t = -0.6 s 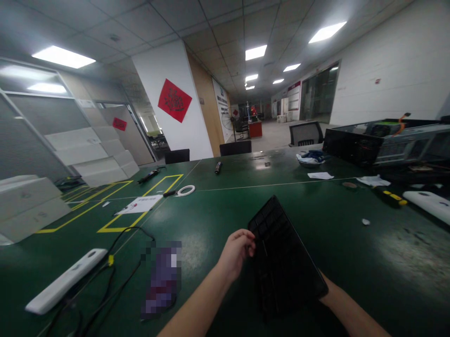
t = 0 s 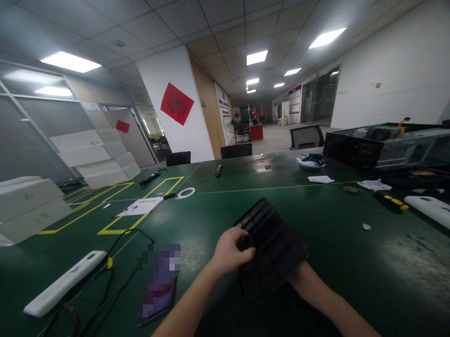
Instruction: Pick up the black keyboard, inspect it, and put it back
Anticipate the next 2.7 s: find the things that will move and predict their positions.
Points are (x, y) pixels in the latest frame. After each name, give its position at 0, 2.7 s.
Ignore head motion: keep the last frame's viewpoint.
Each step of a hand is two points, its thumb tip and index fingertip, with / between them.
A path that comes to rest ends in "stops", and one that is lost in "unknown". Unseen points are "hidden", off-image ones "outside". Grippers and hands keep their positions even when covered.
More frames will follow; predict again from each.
black keyboard: (271, 249) (194, 210)
left hand: (251, 249)/(248, 239) (197, 212)/(192, 214)
right hand: (277, 264)/(268, 250) (355, 242)/(362, 235)

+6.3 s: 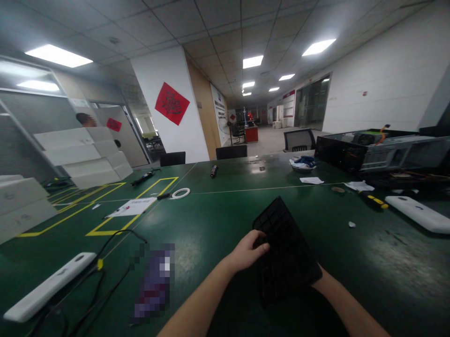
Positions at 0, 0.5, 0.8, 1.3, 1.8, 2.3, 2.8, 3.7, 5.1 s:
left hand: (267, 248)/(267, 238) (256, 254)/(262, 258) (253, 253)/(260, 258) (260, 244)/(256, 245) (265, 245)/(262, 246) (265, 243)/(262, 246) (260, 242)/(264, 246) (266, 241)/(263, 248) (260, 248)/(268, 246)

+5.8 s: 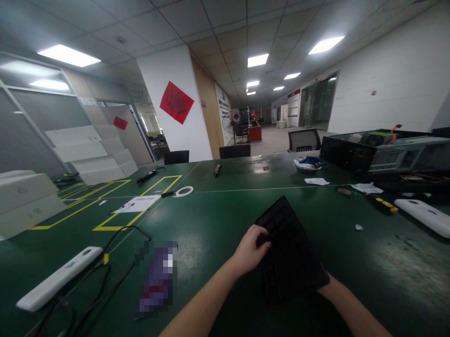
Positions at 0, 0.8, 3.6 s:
black keyboard: (289, 253) (289, 253) (188, 210)
left hand: (267, 246)/(270, 239) (267, 244)/(271, 243) (194, 210)/(186, 213)
right hand: (293, 241)/(287, 244) (293, 238)/(286, 236) (283, 262)/(277, 230)

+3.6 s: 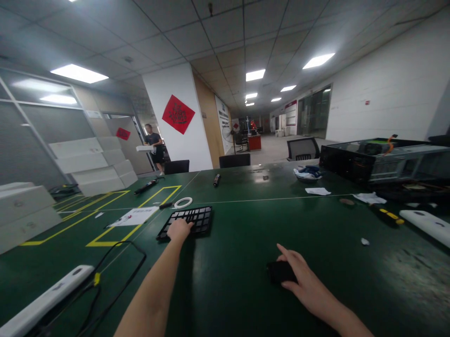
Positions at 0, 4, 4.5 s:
black keyboard: (187, 223) (285, 277) (286, 281)
left hand: (193, 223)/(186, 226) (265, 277)/(261, 260) (250, 253)/(253, 261)
right hand: (287, 282)/(280, 246) (286, 261)/(279, 257) (286, 271)/(277, 264)

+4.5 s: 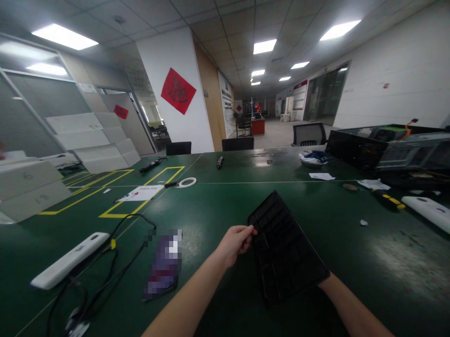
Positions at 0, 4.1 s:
black keyboard: (285, 251) (265, 230)
left hand: (253, 227)/(255, 235) (251, 228)/(246, 220)
right hand: (286, 243)/(278, 237) (276, 252)/(270, 238)

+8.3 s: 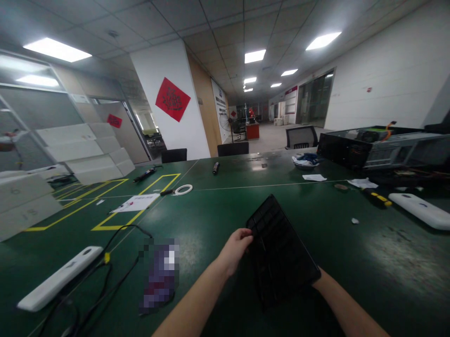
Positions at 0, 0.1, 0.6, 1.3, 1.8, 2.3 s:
left hand: (254, 240)/(254, 234) (245, 240)/(246, 234) (255, 242)/(257, 240) (258, 246)/(262, 247) stops

